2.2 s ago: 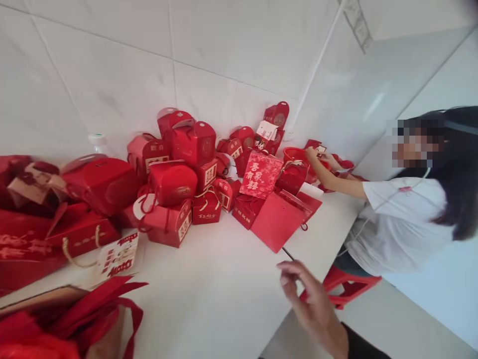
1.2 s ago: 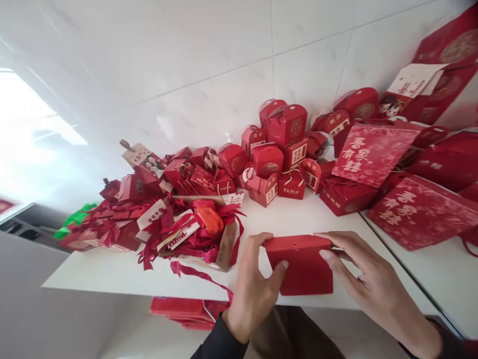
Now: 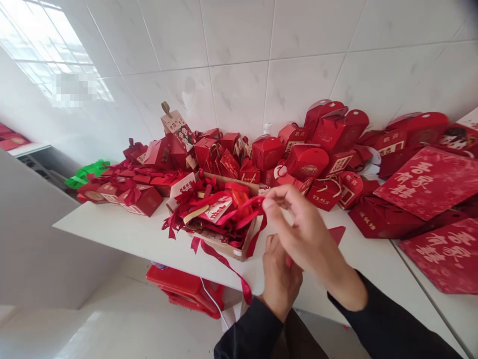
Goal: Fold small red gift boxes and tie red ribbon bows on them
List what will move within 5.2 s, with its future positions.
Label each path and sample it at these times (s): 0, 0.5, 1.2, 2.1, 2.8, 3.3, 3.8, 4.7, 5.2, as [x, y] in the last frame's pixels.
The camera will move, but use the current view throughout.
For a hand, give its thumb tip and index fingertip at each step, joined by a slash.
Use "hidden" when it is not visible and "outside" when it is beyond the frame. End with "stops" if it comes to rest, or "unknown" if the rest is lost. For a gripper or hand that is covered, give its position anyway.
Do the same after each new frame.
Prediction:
red floral gift box: [329, 239] [290, 236] [301, 241] [311, 234] [308, 227] [306, 223] [310, 229] [318, 245] [318, 245]
red satin ribbon: [245, 207] [397, 270] [377, 269] [392, 306] [382, 249] stops
red leather handle strap: hidden hidden hidden hidden hidden hidden [253, 221] [382, 250] [421, 272]
left hand: [300, 246]/[300, 247] [296, 249]/[286, 245] [289, 227]/[285, 200] [297, 232]/[310, 223] [304, 232]/[313, 227] [307, 225]/[304, 236] unknown
right hand: [267, 199]/[264, 203] [407, 219]/[394, 214] [353, 278]/[353, 288] [397, 217]/[389, 221] [288, 219]/[284, 222] [238, 233]/[239, 240] [282, 217]/[274, 222] [370, 281]/[358, 280] [391, 301]/[383, 302]

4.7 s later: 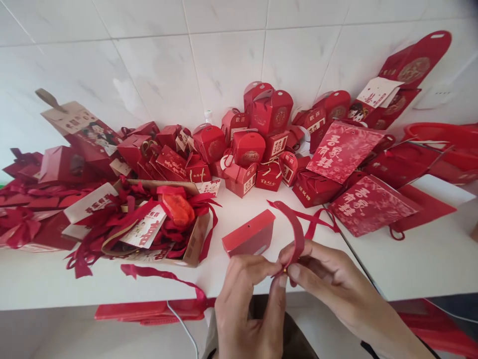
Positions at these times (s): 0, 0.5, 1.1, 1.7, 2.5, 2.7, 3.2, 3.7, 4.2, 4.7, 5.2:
red floral gift box: [250, 235] [250, 235] [250, 235] [250, 235] [250, 235] [250, 235] [252, 254] [246, 258] [246, 258] [259, 259] [257, 261]
red leather handle strap: [296, 231] [322, 245] [324, 267] [307, 266] [296, 229] [311, 232] [285, 230] [262, 221] [251, 220] [254, 235] [259, 237]
left hand: [278, 278]/[281, 267] [278, 283]/[289, 278] [303, 305]/[298, 303] [287, 287]/[287, 293] [310, 301]/[322, 307] [253, 266]/[240, 247] [236, 250]/[244, 252] [240, 248]/[245, 241] [252, 249]/[251, 246] [257, 249]/[256, 250] [259, 251]/[252, 252]
right hand: [286, 267]/[279, 267] [301, 283]/[297, 284] [311, 309]/[307, 307] [300, 303]/[298, 304] [290, 239]/[291, 243] [302, 247]/[303, 255] [280, 253]/[271, 257] [264, 245]/[259, 247] [262, 242]/[261, 247] [262, 223]/[249, 224] [257, 229]/[255, 230]

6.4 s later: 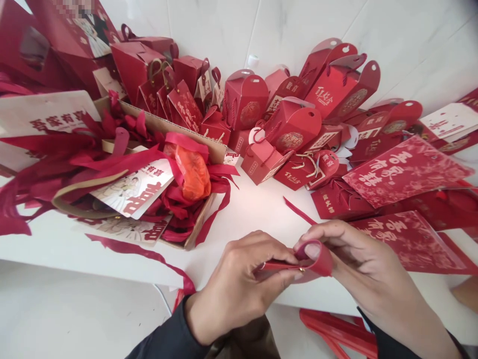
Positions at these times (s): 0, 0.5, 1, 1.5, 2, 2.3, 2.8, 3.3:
red leather handle strap: [320, 259] [324, 268] [325, 268] [327, 274] [324, 263] [325, 266] [325, 270] [317, 261]
left hand: [303, 275]/[302, 271] [305, 277]/[306, 267] [305, 277]/[311, 271] [304, 278]/[317, 272] [303, 274]/[306, 266] [299, 273]/[306, 262] [296, 270]/[301, 261] [295, 269]/[299, 261]
right hand: [305, 250]/[303, 244] [308, 250]/[306, 250] [307, 252]/[307, 250] [310, 257]/[307, 259] [309, 251]/[306, 249] [312, 253]/[307, 252] [314, 267]/[305, 251] [307, 263]/[300, 253]

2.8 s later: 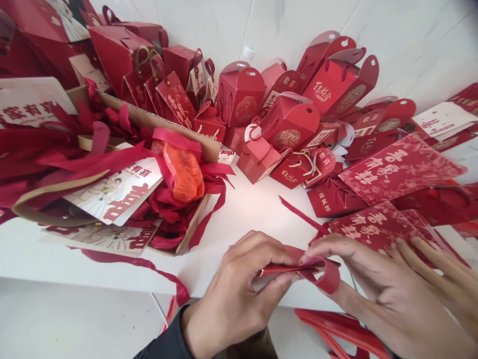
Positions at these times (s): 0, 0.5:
red leather handle strap: [326, 275] [317, 265]

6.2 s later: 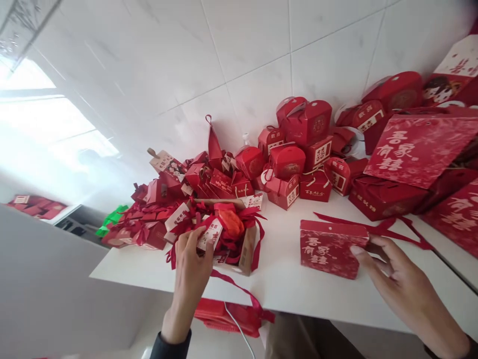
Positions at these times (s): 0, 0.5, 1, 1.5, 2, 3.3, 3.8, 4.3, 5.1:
red floral gift box: [332, 249] [330, 246] [330, 246] [330, 246] [330, 246] [330, 246] [330, 246] [330, 250] [347, 261]
gold leather handle strap: hidden [165, 246] [252, 280] [312, 272] [310, 270] [352, 289] [367, 290] [397, 255] [407, 256]
left hand: [208, 238]/[205, 228] [187, 245]/[190, 246] [246, 257]/[240, 255] [319, 267]/[306, 269] [306, 259]/[299, 265] [342, 304]/[341, 306] [327, 278]/[324, 266] [330, 259]/[321, 258] [335, 252]/[334, 250]

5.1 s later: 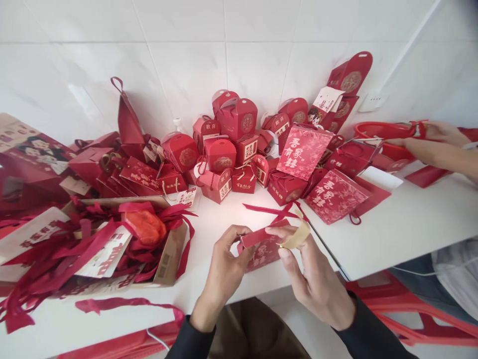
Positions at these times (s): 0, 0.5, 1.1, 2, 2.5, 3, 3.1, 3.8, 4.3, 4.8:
red floral gift box: [261, 248] [264, 244] [264, 249] [267, 244] [267, 245] [269, 248] [269, 247] [266, 249] [277, 253] [279, 261]
gold leather handle strap: [297, 234] [285, 227] [274, 225] [264, 226] [266, 225] [274, 224] [274, 225] [266, 228] [273, 236] [273, 241]
left hand: [254, 242]/[254, 240] [259, 232]/[265, 232] [261, 240]/[267, 241] [266, 243]/[274, 238] [266, 240]/[275, 237] [268, 243]/[274, 240] [267, 242]/[273, 241] [273, 244]/[277, 241] [277, 251]/[280, 253] [274, 257]/[276, 260]
right hand: [284, 252]/[274, 233] [278, 240]/[275, 237] [279, 238]/[279, 240] [279, 239]/[275, 234] [281, 239]/[277, 236] [285, 238]/[281, 237] [285, 239]/[280, 237] [285, 238]/[280, 237] [289, 230]/[279, 224] [277, 246]/[279, 256]

